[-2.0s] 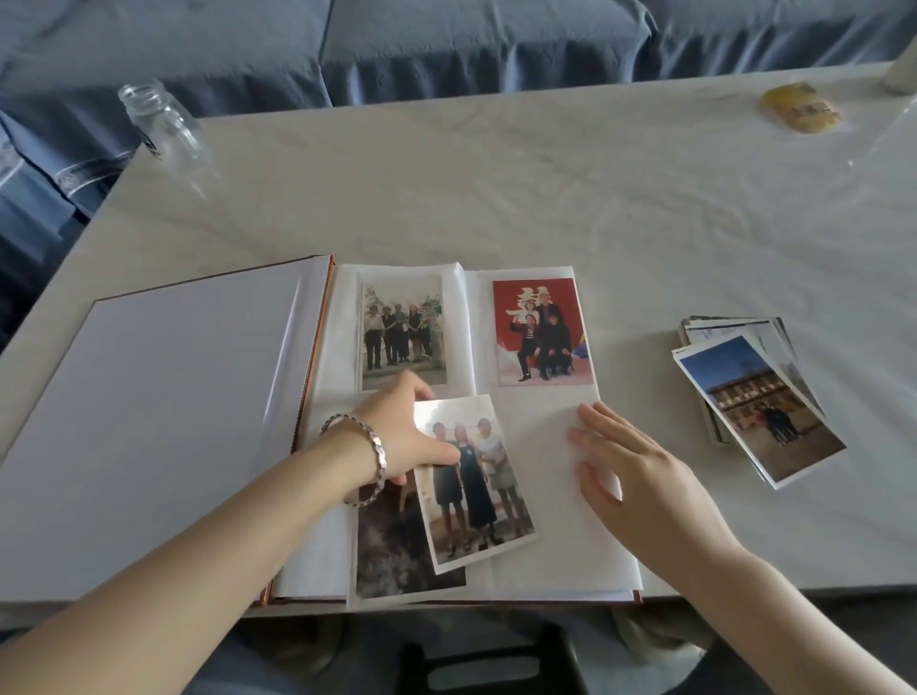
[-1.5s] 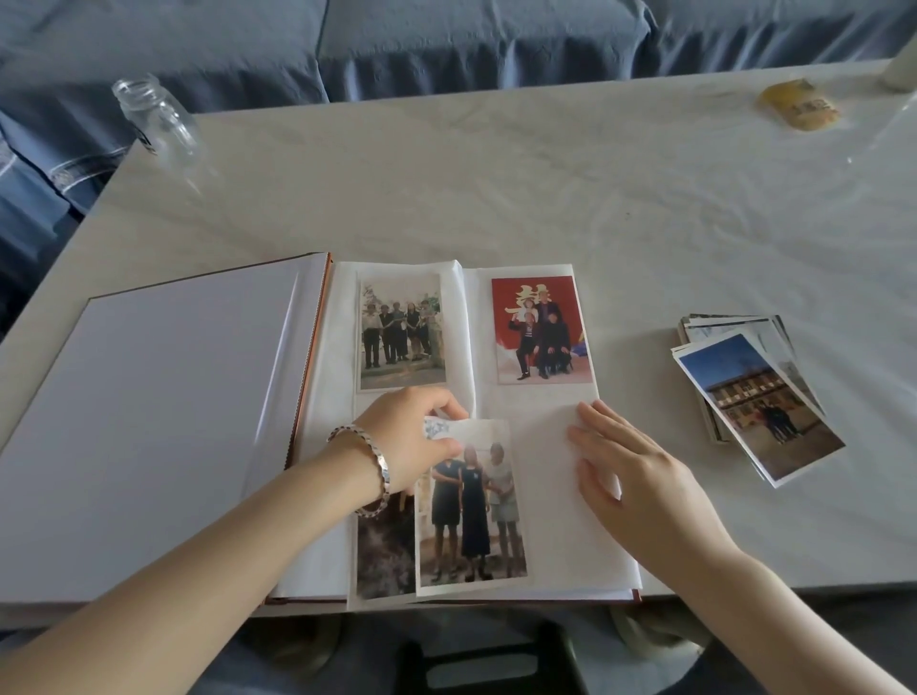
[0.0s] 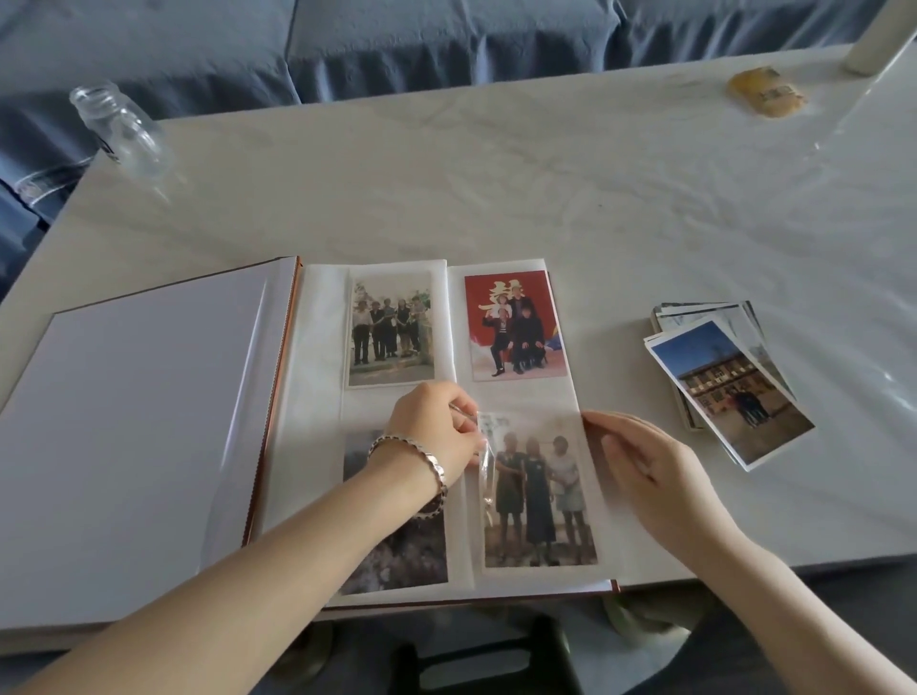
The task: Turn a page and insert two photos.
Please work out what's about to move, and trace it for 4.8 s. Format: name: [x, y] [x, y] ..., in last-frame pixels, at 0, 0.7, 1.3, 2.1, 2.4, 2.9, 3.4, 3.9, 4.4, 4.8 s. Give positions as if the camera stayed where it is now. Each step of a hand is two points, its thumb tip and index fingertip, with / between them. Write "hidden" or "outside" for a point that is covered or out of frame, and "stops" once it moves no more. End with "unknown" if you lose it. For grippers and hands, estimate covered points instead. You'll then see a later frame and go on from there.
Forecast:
photo of building under blue sky: [729, 391] [729, 391] [729, 391] [729, 391] [729, 391] [729, 391] [720, 367] [554, 359] [459, 419] [459, 380]
translucent album sleeve page: [527, 404] [527, 404] [527, 404] [534, 395] [428, 408] [404, 422] [396, 426] stops
left hand: [478, 433]/[483, 419] [491, 444]/[476, 412] [485, 440]/[492, 411] [467, 429]/[493, 414] [469, 318]/[447, 342] [399, 388]/[433, 340] [427, 372]/[438, 346] [508, 370]/[518, 358] [433, 354]/[436, 336] [427, 331]/[435, 305]
right hand: [599, 437]/[574, 415] [595, 442]/[570, 420] [594, 441]/[571, 418] [576, 386]/[554, 390] [442, 424]/[409, 404] [668, 419]/[703, 361] [704, 389]/[695, 395] [537, 412]/[525, 395] [516, 399]/[503, 402] [490, 380]/[525, 404]

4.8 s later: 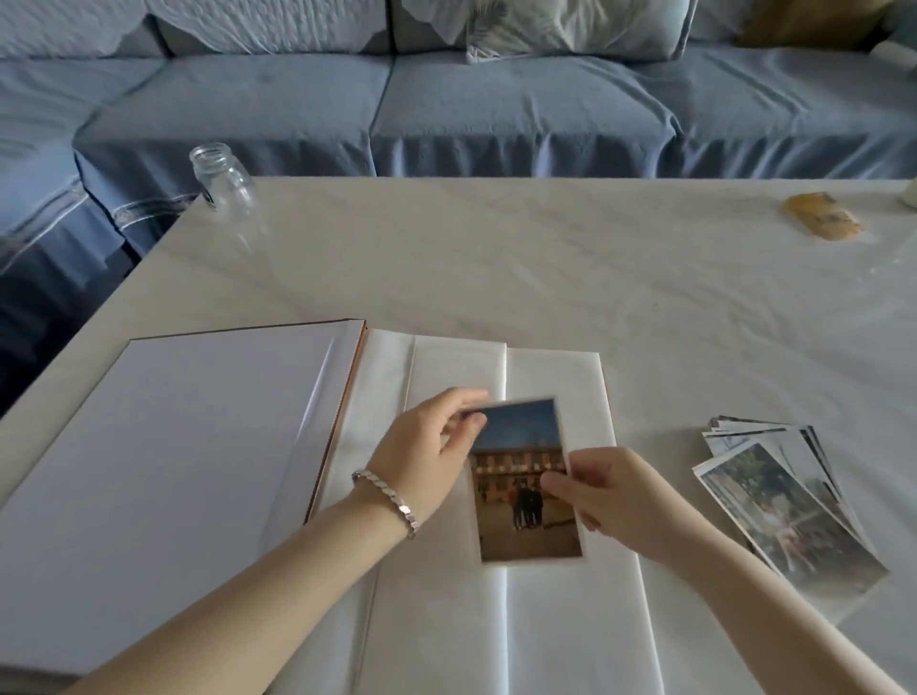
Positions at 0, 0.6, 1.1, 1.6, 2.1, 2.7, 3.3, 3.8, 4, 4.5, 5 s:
photo of building under blue sky: [521, 480] [536, 359] [508, 406] [456, 397] [433, 403] stops
photo of woman seated on bench: [791, 527] [791, 527] [791, 527] [791, 527] [791, 527] [791, 527] [744, 482] [751, 475] [738, 475] [652, 464] [532, 547]
left hand: [484, 414]/[493, 389] [460, 479]/[410, 432] [457, 458]/[404, 435] [465, 472]/[410, 422] [467, 471]/[413, 386] [436, 476]/[392, 458] [445, 490]/[401, 401] [447, 494]/[403, 400] [447, 494]/[403, 404] [534, 452]/[517, 460] [506, 495]/[490, 511]
right hand: [539, 473]/[576, 507] [561, 364]/[572, 401] [528, 414]/[541, 441] [502, 390]/[497, 407] [467, 399]/[472, 422] [516, 412]/[504, 405] [719, 512]/[748, 513] [765, 490]/[759, 511] [754, 499]/[746, 507] [651, 479]/[638, 472] [549, 516]/[551, 517]

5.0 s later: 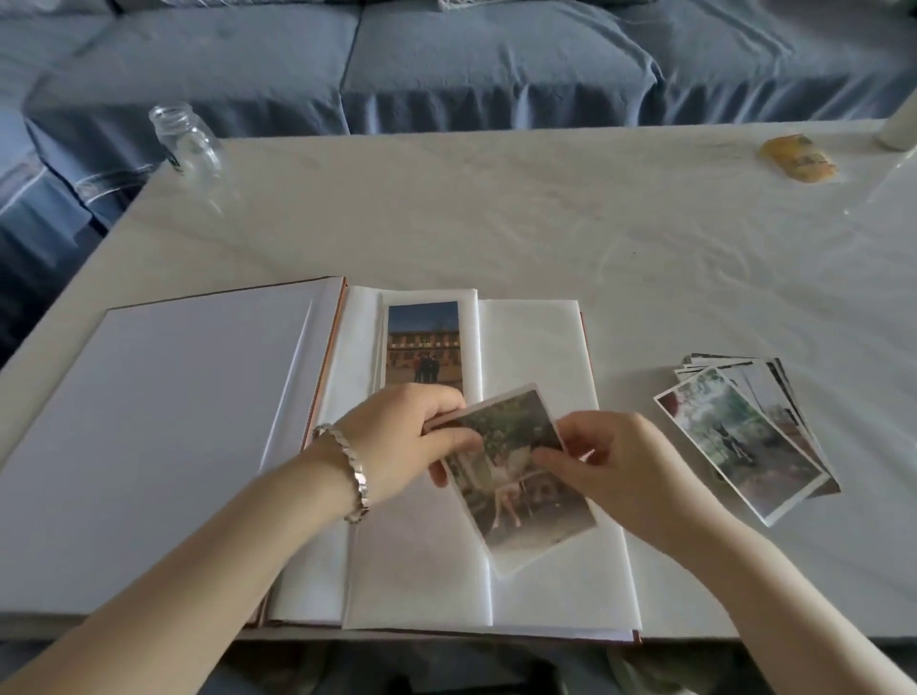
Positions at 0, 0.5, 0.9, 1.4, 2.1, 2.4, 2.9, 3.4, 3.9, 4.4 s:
photo of woman seated on bench: [512, 477] [561, 424] [514, 462] [521, 478] [499, 539] [493, 535] [465, 529] [413, 527] [397, 527] [389, 529]
left hand: [485, 431]/[471, 446] [477, 471]/[418, 383] [451, 463]/[426, 383] [453, 466]/[427, 382] [402, 415]/[432, 390] [382, 414]/[399, 394] [371, 409]/[398, 396] stops
right hand: [527, 449]/[528, 447] [584, 424]/[605, 464] [543, 463]/[558, 500] [534, 466]/[541, 493] [515, 532]/[523, 557] [506, 526]/[517, 550] [510, 472]/[505, 485] [459, 471]/[461, 482] [446, 486]/[449, 499] [437, 506]/[447, 506]

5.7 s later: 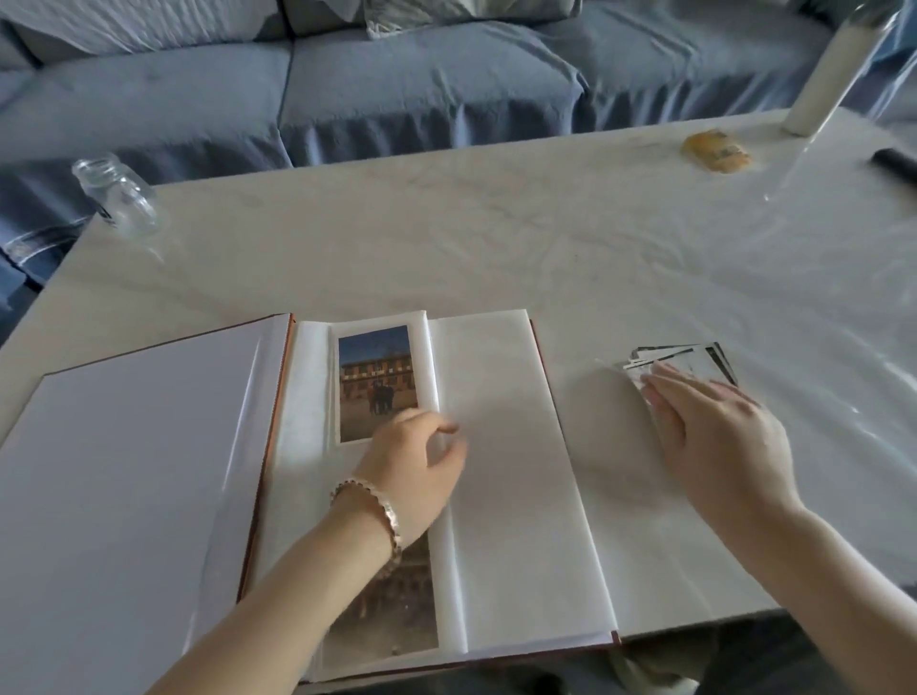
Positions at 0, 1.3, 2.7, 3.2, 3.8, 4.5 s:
photo of figure on green wooded path: [653, 368] [388, 361] [408, 397] [430, 373] [384, 402] [389, 354]
translucent album sleeve page: [384, 473] [384, 473] [384, 473] [261, 469] [221, 493] [218, 451]
left hand: [470, 424]/[468, 412] [347, 344]/[336, 360] [318, 322]/[345, 364] [206, 427]/[176, 342] [227, 364]/[198, 364] [365, 356]/[343, 287]
right hand: [657, 383]/[647, 391] [450, 394]/[501, 335] [431, 396]/[430, 406] [450, 380]/[438, 384] [408, 405]/[396, 411] [513, 404]/[518, 359]

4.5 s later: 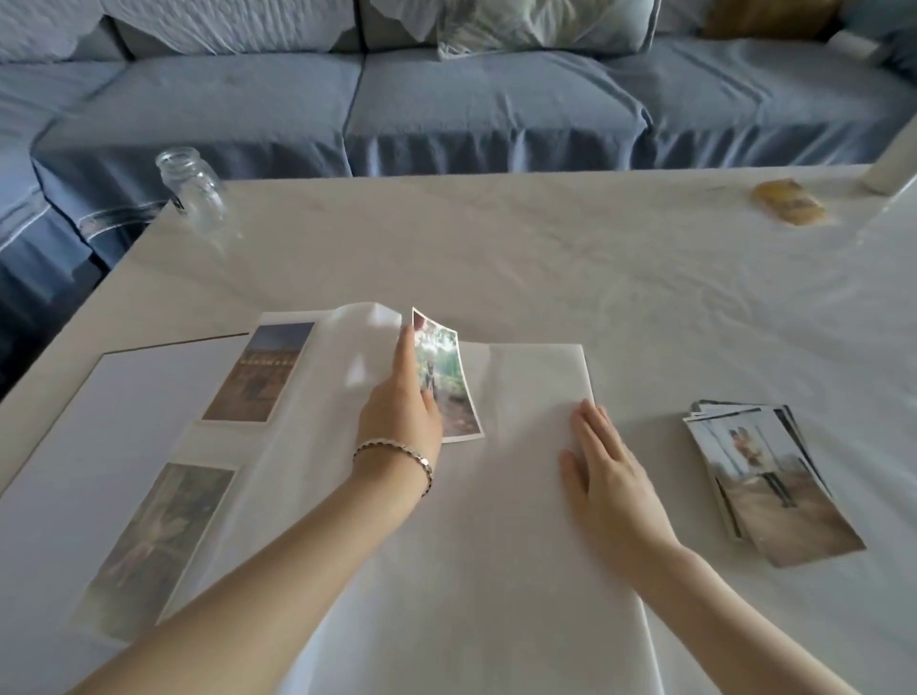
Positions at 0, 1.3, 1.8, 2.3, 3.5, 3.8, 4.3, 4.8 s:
photo of figure on green wooded path: [444, 381] [536, 406] [554, 407] stops
photo of adult holding child: [772, 484] [772, 484] [772, 484] [772, 484] [740, 451] [742, 428] [544, 462] [435, 493]
left hand: [419, 379]/[406, 309] [488, 417]/[497, 395] [530, 398]/[528, 398] [525, 390]/[533, 393] [537, 412]/[552, 393] [561, 452]/[570, 454] [525, 481]/[554, 476] [396, 451]/[409, 388]
right hand: [563, 447]/[570, 400] [592, 479]/[598, 432] [593, 481]/[597, 433] [592, 479]/[597, 430] [737, 477]/[730, 446] [776, 470]/[754, 470] [538, 531]/[514, 494] [601, 512]/[605, 465]

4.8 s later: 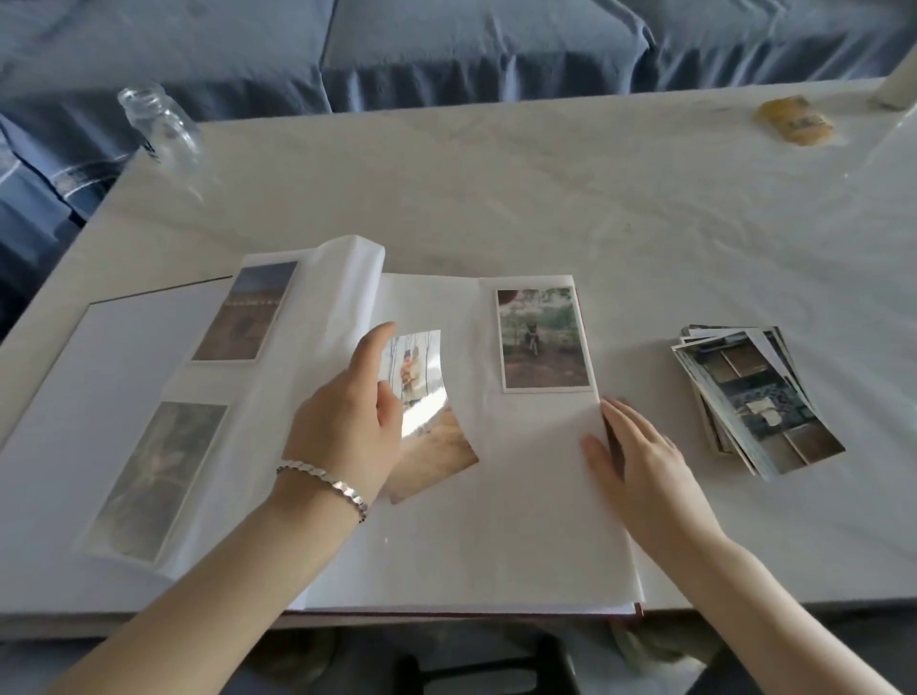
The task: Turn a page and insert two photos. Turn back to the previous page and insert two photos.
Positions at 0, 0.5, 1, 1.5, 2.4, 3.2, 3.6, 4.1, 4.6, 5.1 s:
photo of adult holding child: [421, 417] [468, 484] [490, 518] [531, 503] [573, 510] [574, 512] [579, 515] [552, 499] stops
translucent album sleeve page: [246, 394] [246, 394] [246, 394] [246, 394] [246, 394] [246, 394] [246, 394] [267, 414] [261, 411] [490, 346]
left hand: [380, 378]/[391, 317] [418, 434]/[428, 391] [435, 444]/[452, 424] [485, 429]/[495, 415] [512, 464]/[523, 466] [519, 477]/[507, 471] [509, 497]/[504, 487] [273, 381]/[198, 348] [201, 394]/[170, 378] [517, 327]/[540, 298]
right hand: [586, 432]/[592, 390] [585, 438]/[594, 396] [584, 438]/[593, 394] [597, 435]/[596, 398] [599, 432]/[595, 395] [598, 432]/[596, 396] [602, 429]/[595, 397] [445, 427]/[431, 384] [323, 444]/[312, 395] [467, 292]/[462, 325]

